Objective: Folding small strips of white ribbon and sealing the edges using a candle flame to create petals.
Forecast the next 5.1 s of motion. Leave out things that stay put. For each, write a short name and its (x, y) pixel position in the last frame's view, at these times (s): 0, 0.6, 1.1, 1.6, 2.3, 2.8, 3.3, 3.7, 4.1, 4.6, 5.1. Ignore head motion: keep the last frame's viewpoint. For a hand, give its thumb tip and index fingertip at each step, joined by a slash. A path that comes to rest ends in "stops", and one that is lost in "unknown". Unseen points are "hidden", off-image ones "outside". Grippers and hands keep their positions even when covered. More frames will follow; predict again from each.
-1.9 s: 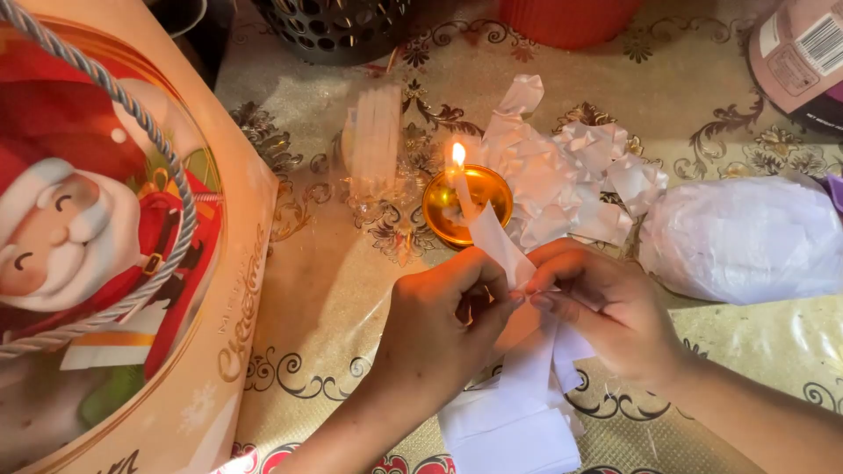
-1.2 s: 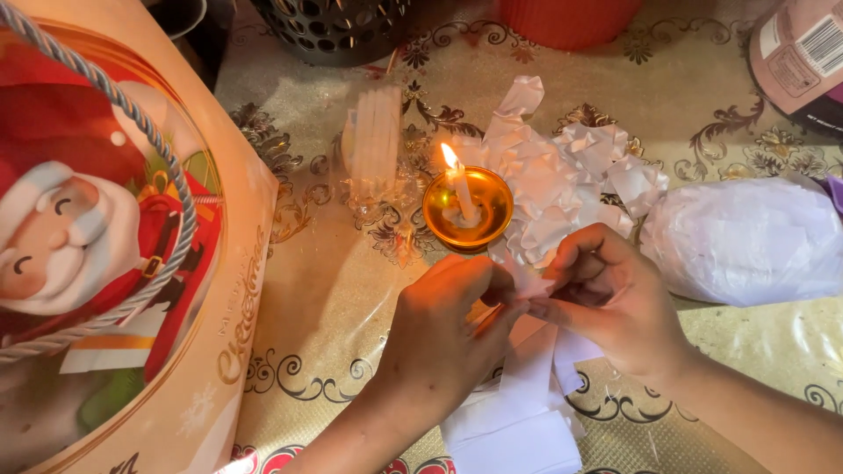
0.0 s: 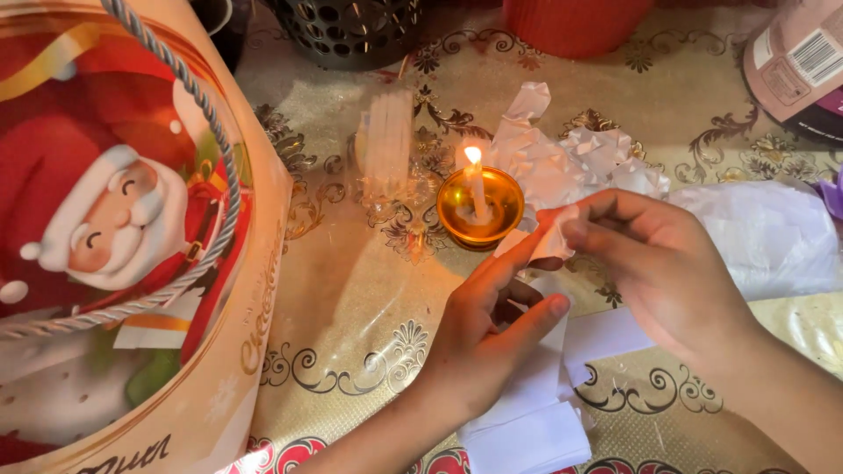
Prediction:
white ribbon strip: (547, 237) (498, 199) (493, 203) (496, 208) (517, 228) (525, 290) (511, 321) (526, 311) (573, 300) (551, 269) (562, 269)
left hand: (562, 302)/(554, 232) (528, 287)/(516, 200) (530, 289)/(519, 212) (529, 290)/(515, 206) (549, 308)/(522, 293) (571, 319)/(564, 304) (558, 316)/(539, 310) (540, 305)/(541, 271) (543, 315)/(547, 304) (528, 300)/(537, 258) (540, 310)/(554, 266)
right hand: (570, 232)/(568, 227) (505, 175)/(510, 193) (488, 171)/(500, 195) (498, 184)/(510, 198) (569, 229)/(556, 228) (591, 309)/(584, 293) (572, 339)/(572, 327) (581, 319)/(578, 308) (611, 286)/(594, 262) (580, 307)/(563, 291) (578, 310)/(578, 296)

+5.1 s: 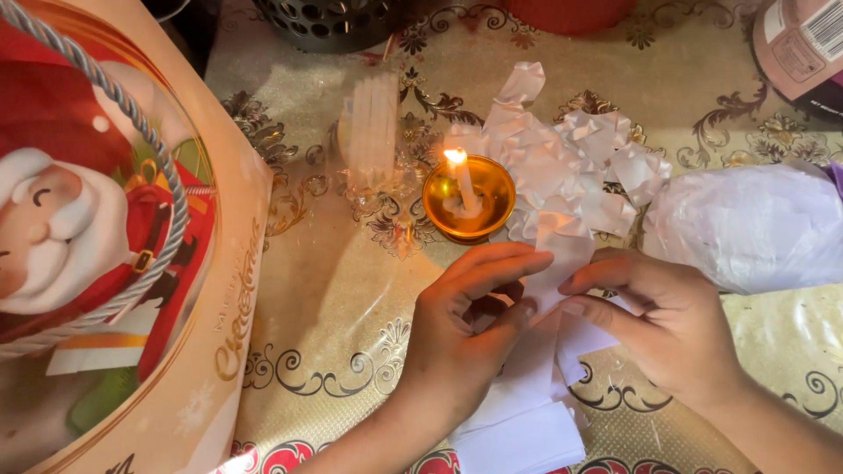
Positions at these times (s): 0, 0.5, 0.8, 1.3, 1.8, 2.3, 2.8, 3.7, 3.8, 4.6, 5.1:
white ribbon strip: (557, 263) (564, 262) (569, 260) (573, 260) (586, 282) (562, 294) (543, 297) (525, 186) (505, 170) (484, 160) (484, 164)
left hand: (533, 308)/(549, 262) (535, 302)/(555, 268) (503, 292)/(551, 271) (556, 317)/(544, 261) (559, 316)/(544, 311) (560, 328)/(519, 291) (559, 321)/(513, 299) (548, 309)/(539, 306) (551, 314)/(542, 308) (558, 320)/(547, 314) (557, 323)/(549, 315)
right hand: (575, 306)/(575, 291) (569, 305)/(589, 289) (578, 301)/(616, 279) (579, 307)/(610, 274) (588, 331)/(630, 261) (579, 341)/(617, 257) (565, 326)/(563, 297) (519, 198)/(537, 200) (499, 174)/(519, 172) (481, 147)/(491, 149) (476, 153)/(484, 157)

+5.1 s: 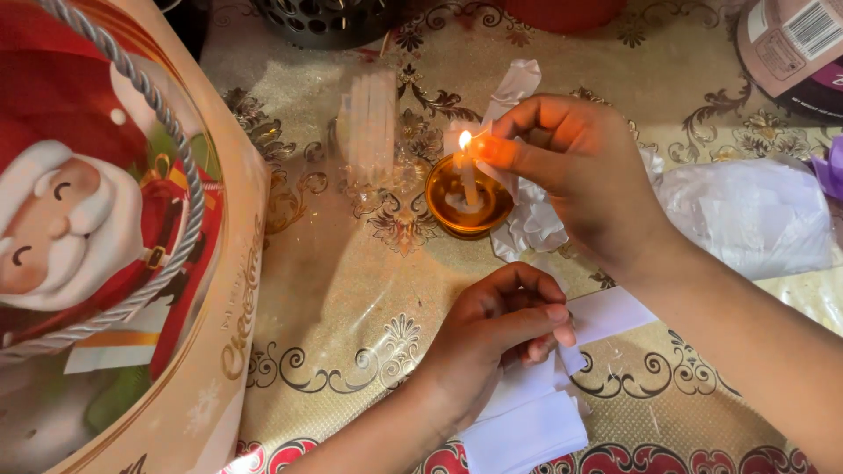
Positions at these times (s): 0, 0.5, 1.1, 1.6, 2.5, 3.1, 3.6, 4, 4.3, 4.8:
white ribbon strip: (489, 158) (488, 159) (491, 158) (538, 246) (531, 296) (533, 286) (560, 256) (583, 231) stops
white ribbon strip: hidden hidden hidden hidden hidden hidden (544, 299) (544, 299) (543, 303) (552, 277)
left hand: (563, 313)/(554, 306) (564, 312)/(555, 305) (566, 311)/(555, 305) (553, 298)/(546, 288) (547, 309)/(535, 295) (548, 313)/(528, 283) (547, 301)/(526, 289) (513, 328)/(526, 267) (547, 305)/(545, 279) (533, 314)/(558, 286)
right hand: (482, 147)/(490, 151) (485, 152)/(493, 153) (485, 153)/(496, 158) (581, 272)/(577, 264) (563, 325)/(564, 313) (568, 317)/(571, 305) (647, 235)/(636, 180) (636, 275)/(622, 291) (561, 313)/(546, 297) (584, 287)/(580, 283)

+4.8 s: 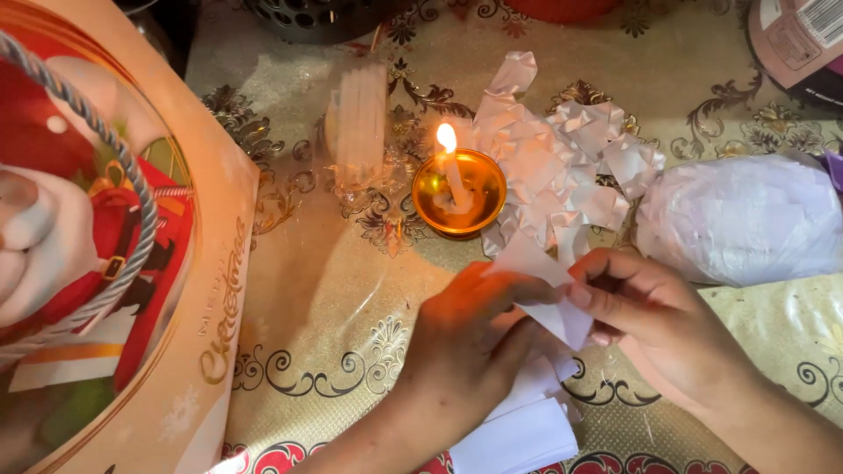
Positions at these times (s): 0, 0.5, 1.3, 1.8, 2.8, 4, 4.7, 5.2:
white ribbon strip: (543, 286) (533, 263) (544, 279) (537, 261) (538, 266) (558, 294) (543, 250) (526, 196)
left hand: (522, 324)/(548, 296) (550, 310)/(545, 310) (546, 312)/(520, 303) (547, 317)/(529, 314) (546, 325)/(541, 326) (559, 332)/(533, 324) (547, 313)/(547, 249) (538, 316)/(530, 243)
right hand: (578, 295)/(575, 290) (580, 304)/(573, 283) (587, 311)/(584, 293) (564, 333)/(566, 317) (573, 336)/(572, 317) (562, 343)/(584, 275) (588, 279)/(577, 252) (521, 169)/(529, 160)

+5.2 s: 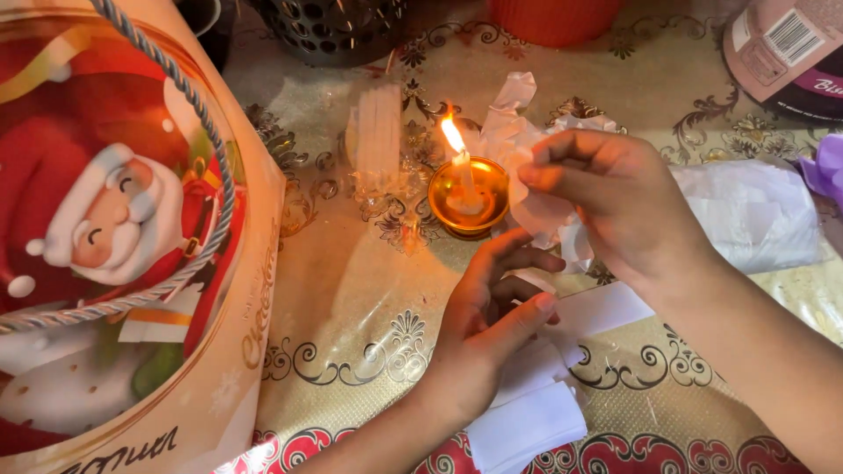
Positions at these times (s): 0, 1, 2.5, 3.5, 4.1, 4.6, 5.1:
white ribbon strip: (533, 198) (502, 180) (511, 207) (492, 282) (537, 284) (531, 247) (547, 253)
left hand: (549, 300)/(538, 239) (542, 299)/(522, 214) (524, 276)/(549, 250) (547, 293)/(533, 316) (528, 281)/(526, 254) (520, 275)/(522, 259) (521, 291)/(540, 259)
right hand: (529, 174)/(536, 167) (485, 154)/(495, 154) (502, 189)/(512, 185) (554, 320)/(559, 303) (589, 281)/(576, 264) (576, 297)/(591, 212) (568, 284)/(553, 281)

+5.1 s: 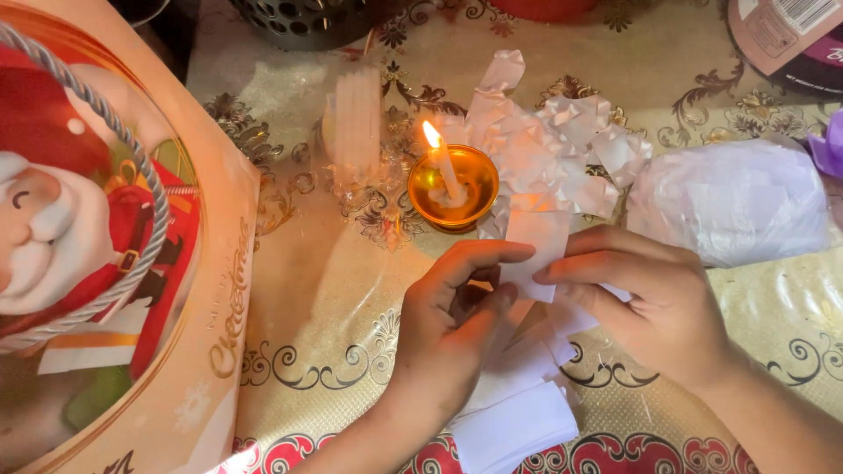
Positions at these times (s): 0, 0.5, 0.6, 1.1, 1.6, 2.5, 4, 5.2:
white ribbon strip: (535, 250) (538, 254) (541, 261) (552, 253) (557, 246) (557, 248) (516, 267) (480, 150)
left hand: (507, 291)/(527, 257) (515, 297)/(539, 259) (516, 302)/(547, 256) (523, 296)/(544, 264) (497, 270)/(521, 269) (541, 299)/(543, 288) (510, 269)/(514, 247) (505, 252)/(536, 283)
right hand: (557, 283)/(541, 281) (556, 295)/(552, 281) (558, 297)/(560, 278) (557, 295)/(581, 276) (564, 280)/(600, 244) (567, 299)/(604, 247) (538, 312)/(545, 303) (468, 129)/(476, 125)

